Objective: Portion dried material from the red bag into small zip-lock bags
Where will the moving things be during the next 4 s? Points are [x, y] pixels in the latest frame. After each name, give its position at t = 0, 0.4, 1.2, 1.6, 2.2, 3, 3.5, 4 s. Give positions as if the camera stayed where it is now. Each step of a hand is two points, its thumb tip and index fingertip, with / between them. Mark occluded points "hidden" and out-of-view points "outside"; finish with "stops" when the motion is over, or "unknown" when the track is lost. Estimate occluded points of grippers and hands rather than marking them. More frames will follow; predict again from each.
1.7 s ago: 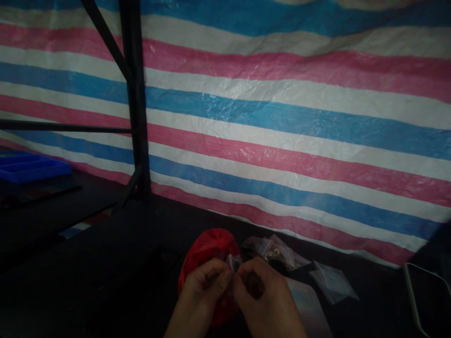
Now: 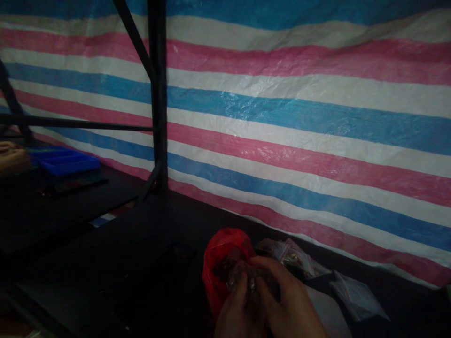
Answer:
small zip-lock bag: [245, 284] [242, 284] [306, 310] [325, 327] [325, 327] [311, 298] [277, 284] [271, 287]
left hand: [243, 276]/[248, 266] [254, 274]/[250, 264] [258, 285]/[244, 254] [248, 271]/[239, 257] [239, 271]/[234, 263] [285, 285]/[277, 271] [270, 264]/[264, 269] [265, 268]/[262, 271]
right hand: [256, 277]/[245, 262] [255, 270]/[247, 262] [315, 281]/[314, 276] [355, 289]/[343, 285] [345, 295]/[332, 291] [314, 285]/[311, 287] [283, 264]/[284, 257] [280, 260]/[280, 255]

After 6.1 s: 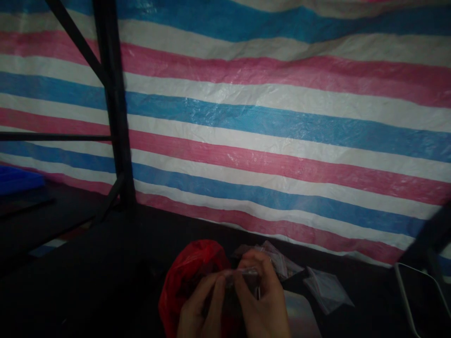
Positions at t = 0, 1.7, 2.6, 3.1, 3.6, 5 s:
small zip-lock bag: [238, 289] [244, 265] hidden hidden hidden hidden
small zip-lock bag: hidden [322, 278] [151, 300] [161, 318] hidden [172, 294]
small clear plastic scoop cup: hidden hidden hidden [210, 295] [204, 289] [215, 281]
left hand: [226, 277]/[232, 275] [245, 327]/[244, 286] [164, 276]/[170, 269] [185, 301]/[187, 315] unknown
right hand: [238, 266]/[242, 257] [317, 269]/[320, 265] [211, 273]/[203, 272] [221, 306]/[201, 290] [210, 300]/[196, 281] [227, 286]/[208, 274]

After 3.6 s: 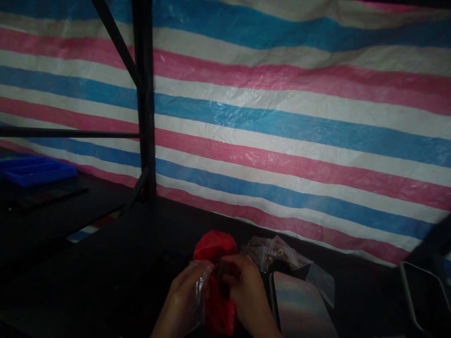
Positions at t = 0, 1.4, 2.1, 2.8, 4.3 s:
small zip-lock bag: hidden [202, 271] [192, 267] [205, 264] [196, 290]
small clear plastic scoop cup: [225, 270] [234, 265] [226, 269] [228, 258] [234, 285]
right hand: [231, 280]/[219, 263] [245, 270]/[227, 259] [237, 273]/[223, 259] [234, 265]/[225, 251] [247, 300]/[226, 278]

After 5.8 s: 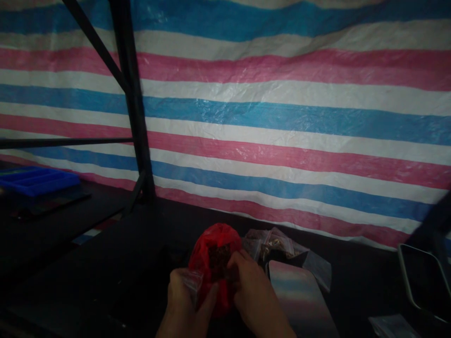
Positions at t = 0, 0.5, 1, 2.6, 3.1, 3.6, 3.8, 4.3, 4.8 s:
small zip-lock bag: [192, 284] [185, 277] hidden [194, 275] [186, 277] [192, 274] [199, 275] [203, 273] [195, 268]
small clear plastic scoop cup: [230, 274] [227, 279] [229, 269] [227, 267] [222, 279] [222, 267] [223, 264] [210, 261] [218, 264]
left hand: [211, 279]/[191, 273] [202, 288]/[188, 268] unknown
right hand: [244, 294]/[225, 275] [238, 296]/[218, 275] [241, 287]/[223, 266] [241, 274]/[222, 261] [238, 290]/[216, 278] [234, 281]/[220, 263] [231, 276]/[218, 258] [224, 264]/[195, 255] [204, 283]/[199, 273]

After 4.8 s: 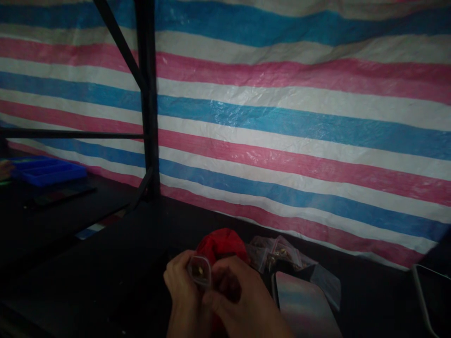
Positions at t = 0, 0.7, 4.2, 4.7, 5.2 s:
small zip-lock bag: [200, 274] [303, 309] [229, 279] [232, 279] [307, 317]
small clear plastic scoop cup: [226, 273] [240, 280] hidden hidden hidden
left hand: [205, 264]/[194, 258] [242, 293]/[236, 254] [229, 295]/[227, 271] [217, 278]/[221, 257] [237, 278]/[238, 258]
right hand: [211, 293]/[206, 280] [309, 279]/[311, 299] [233, 255]/[226, 247] [235, 254]/[236, 246] [311, 283]/[308, 278]

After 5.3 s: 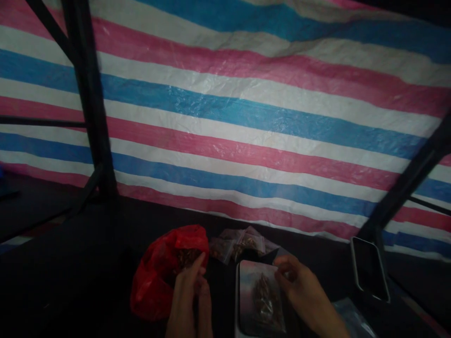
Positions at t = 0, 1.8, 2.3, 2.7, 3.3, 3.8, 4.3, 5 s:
small zip-lock bag: [265, 297] [209, 280] [190, 281] [194, 272] [266, 300] [266, 302] [266, 300] [238, 278]
left hand: [201, 276]/[203, 258] [192, 277]/[199, 270] [188, 268]/[196, 270] [186, 270]/[195, 257] [202, 273]/[206, 253] [202, 272]/[205, 259] [213, 270]/[217, 259] [237, 282]/[231, 262]
right hand: [278, 270]/[274, 266] [213, 244]/[208, 238] [193, 248]/[186, 245] [197, 248]/[198, 245] [280, 269]/[275, 273] [280, 263]/[273, 262] [279, 268]/[272, 268] [247, 260]/[246, 268]

